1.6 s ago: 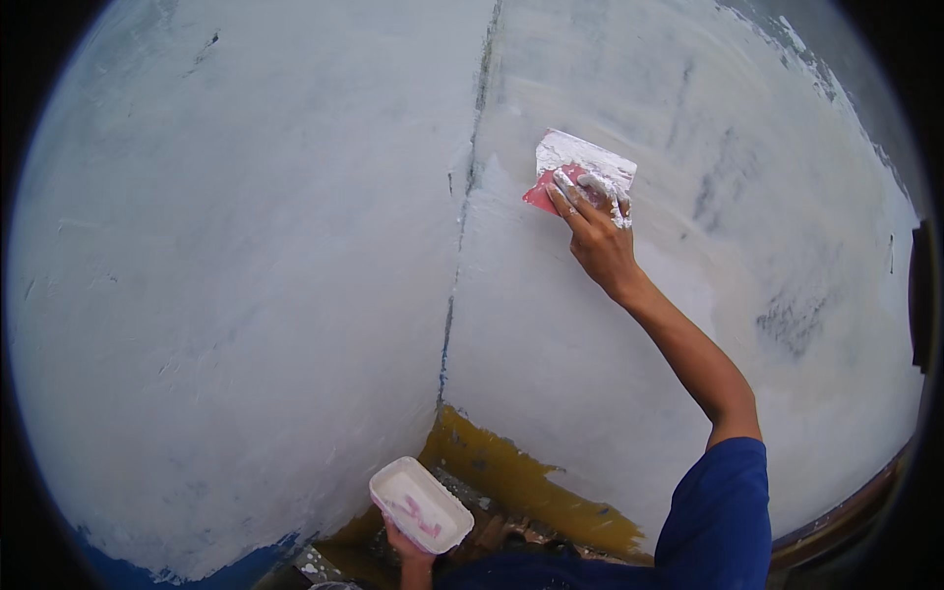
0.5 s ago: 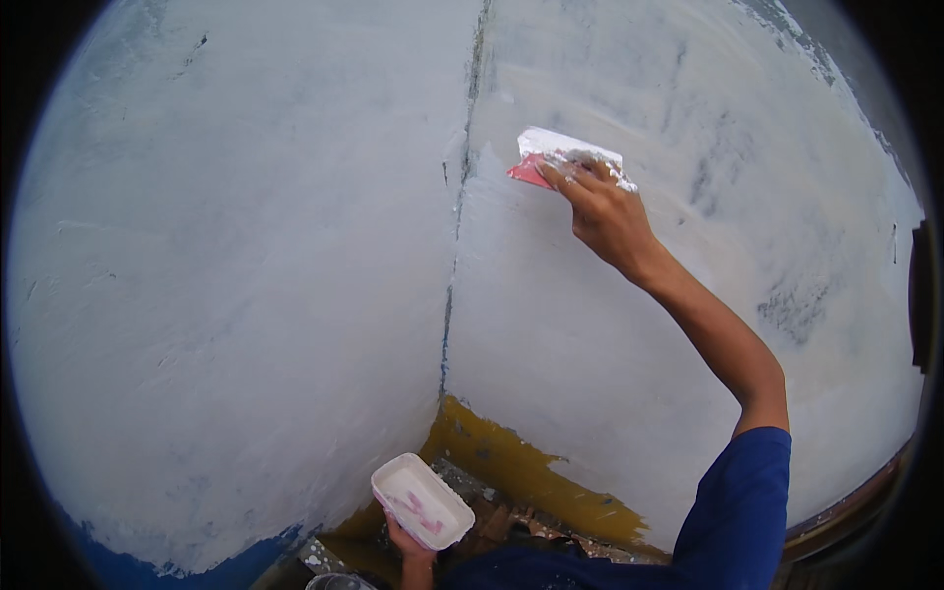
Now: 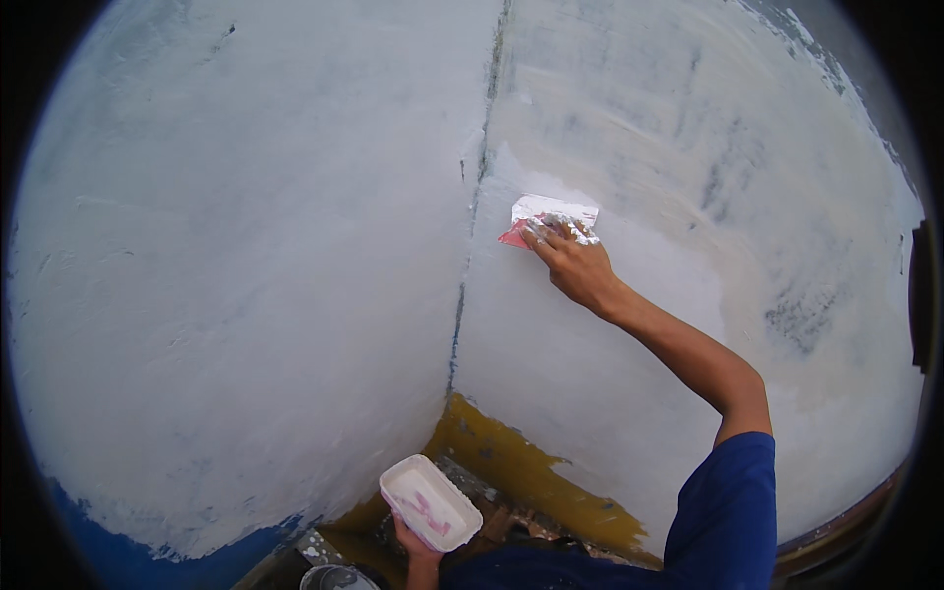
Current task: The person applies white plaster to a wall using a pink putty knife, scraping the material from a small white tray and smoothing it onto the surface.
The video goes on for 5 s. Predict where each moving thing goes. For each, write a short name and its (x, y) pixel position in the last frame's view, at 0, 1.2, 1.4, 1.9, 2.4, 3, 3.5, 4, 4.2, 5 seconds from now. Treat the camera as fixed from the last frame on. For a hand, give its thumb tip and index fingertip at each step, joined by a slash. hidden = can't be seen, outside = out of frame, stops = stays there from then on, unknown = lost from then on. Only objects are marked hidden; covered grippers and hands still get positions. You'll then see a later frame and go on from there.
pink putty knife: (549, 220) (705, 54) (709, 13) (781, 64) (704, 66) (733, 43) (694, 117) (707, 7) (693, 95) (702, 87)
small white plaster tray: (431, 503) (440, 484) (445, 488) (433, 487) (438, 488) stops
left hand: (389, 510)/(407, 490) (403, 488)/(422, 465) stops
right hand: (559, 240)/(526, 219) (724, 97)/(702, 54) (728, 52)/(705, 15) (774, 95)/(769, 54) (700, 114)/(679, 76) (735, 82)/(719, 44) (693, 158)/(669, 126) (728, 22)/outside (718, 124)/(689, 96) (710, 130)/(687, 100)

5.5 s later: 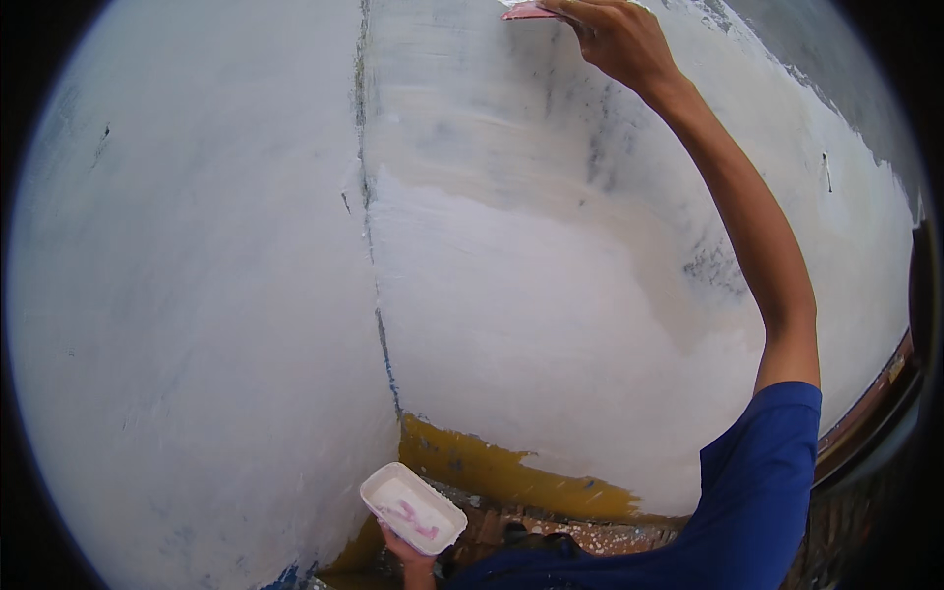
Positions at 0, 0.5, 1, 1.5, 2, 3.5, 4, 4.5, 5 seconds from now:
pink putty knife: (534, 9) (611, 31) (566, 85) (566, 97) (566, 108) (588, 142) (574, 22) (640, 107) (622, 133)
small white plaster tray: (413, 509) (414, 508) (415, 507) (418, 506) (413, 510) (426, 492) stops
left hand: (378, 521)/(392, 498) (377, 520)/(391, 497) (381, 518)/(395, 495) (380, 520)/(394, 497) (375, 524)/(391, 498) (390, 503)/(408, 480) (388, 505)/(403, 483) (385, 504)/(402, 481) (390, 499)/(408, 477)
right hand: (578, 28)/(549, 11) (618, 83)/(591, 42) (589, 128)/(555, 103) (587, 12)/outside (596, 150)/(560, 130) (619, 169)/(587, 148) (606, 56)/(572, 33) (656, 154)/(633, 120) (632, 186)/(607, 153)

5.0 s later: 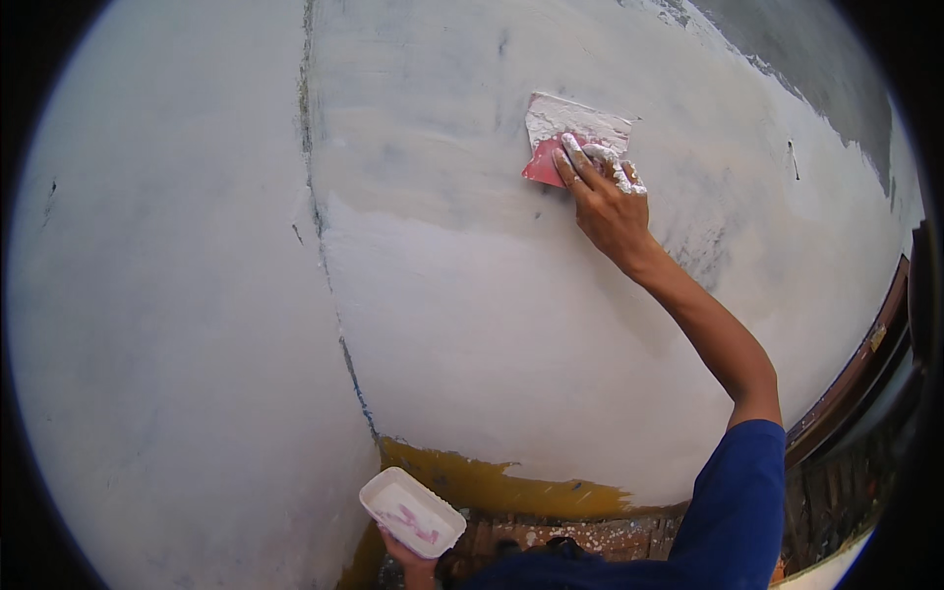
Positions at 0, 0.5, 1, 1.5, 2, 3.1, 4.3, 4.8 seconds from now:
pink putty knife: (572, 140) (663, 93) (583, 99) (559, 195) (619, 169) (568, 203) (556, 250) (617, 125)
right hand: (586, 194)/(557, 162) (664, 132)/(655, 98) (600, 139)/(579, 110) (578, 237)/(551, 213) (630, 209)/(619, 177) (575, 253)/(551, 224) (577, 284)/(546, 265) (633, 166)/(618, 136)

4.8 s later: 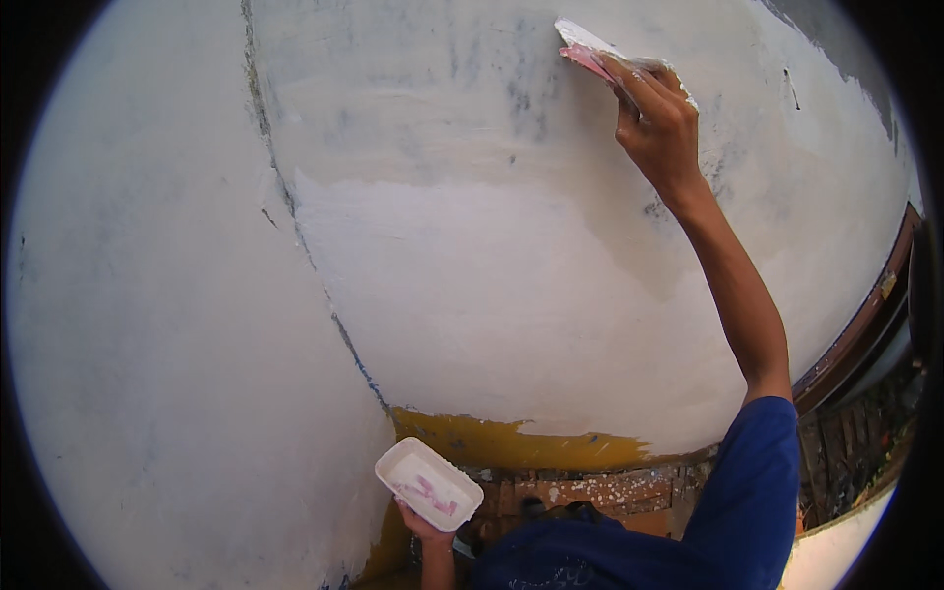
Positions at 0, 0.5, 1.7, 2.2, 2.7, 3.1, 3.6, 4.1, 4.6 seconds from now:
pink putty knife: (594, 53) (543, 117) (522, 217) (558, 172) outside (483, 239) (496, 252) (515, 213) (550, 179)
right hand: (619, 97)/(596, 65) (550, 170)/(524, 140) (548, 244)/(514, 227) (578, 212)/(547, 190) (574, 35)/(543, 3) (510, 255)/(478, 250) (527, 272)/(489, 265) (545, 244)/(505, 227) (548, 228)/(542, 186)

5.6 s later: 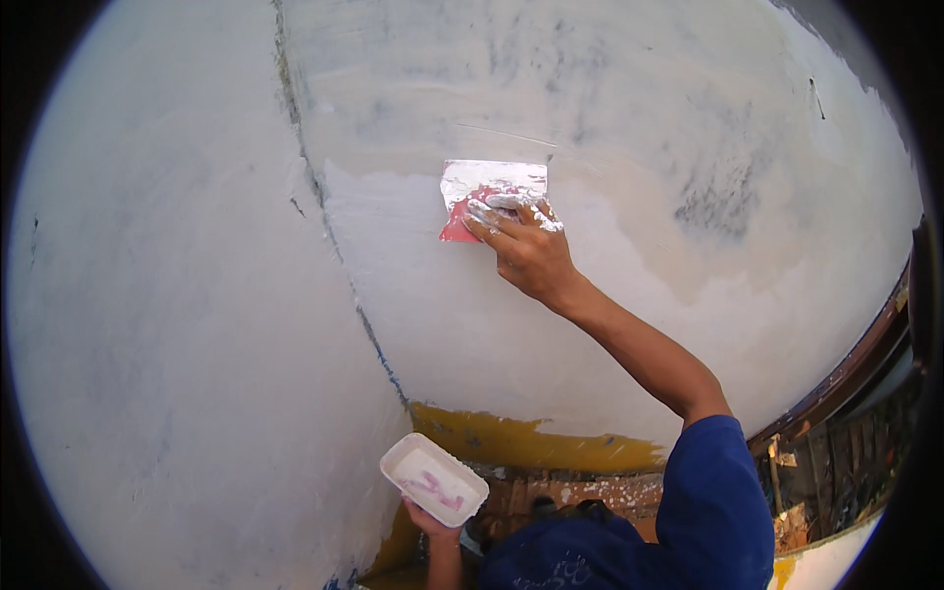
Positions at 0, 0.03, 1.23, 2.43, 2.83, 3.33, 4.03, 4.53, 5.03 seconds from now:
pink putty knife: (490, 196) (490, 212) (518, 204) (470, 150) (488, 172) (550, 181) (585, 190) (532, 210) (521, 234)
right hand: (506, 237)/(468, 215) (508, 250)/(469, 230) (543, 221)/(517, 212) (492, 180)/(467, 161) (516, 206)/(489, 186) (566, 225)/(534, 194) (597, 233)/(586, 192) (547, 252)/(529, 207) (536, 268)/(515, 225)

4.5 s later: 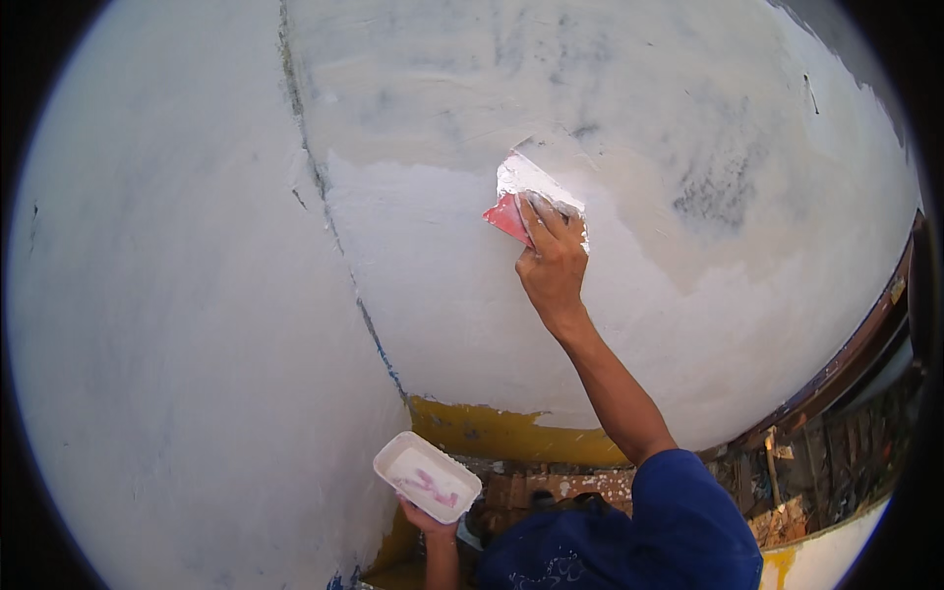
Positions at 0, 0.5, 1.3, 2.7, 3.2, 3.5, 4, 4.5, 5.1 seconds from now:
pink putty knife: (531, 198) (520, 221) (530, 201) (553, 180) (611, 180) (583, 186) (605, 137) (589, 175) (578, 169)
right hand: (546, 240)/(528, 195) (535, 255)/(514, 212) (539, 249)/(520, 198) (566, 225)/(537, 180) (622, 226)/(611, 173) (588, 231)/(575, 182) (610, 187)/(591, 141) (574, 235)/(562, 188) (591, 215)/(564, 169)

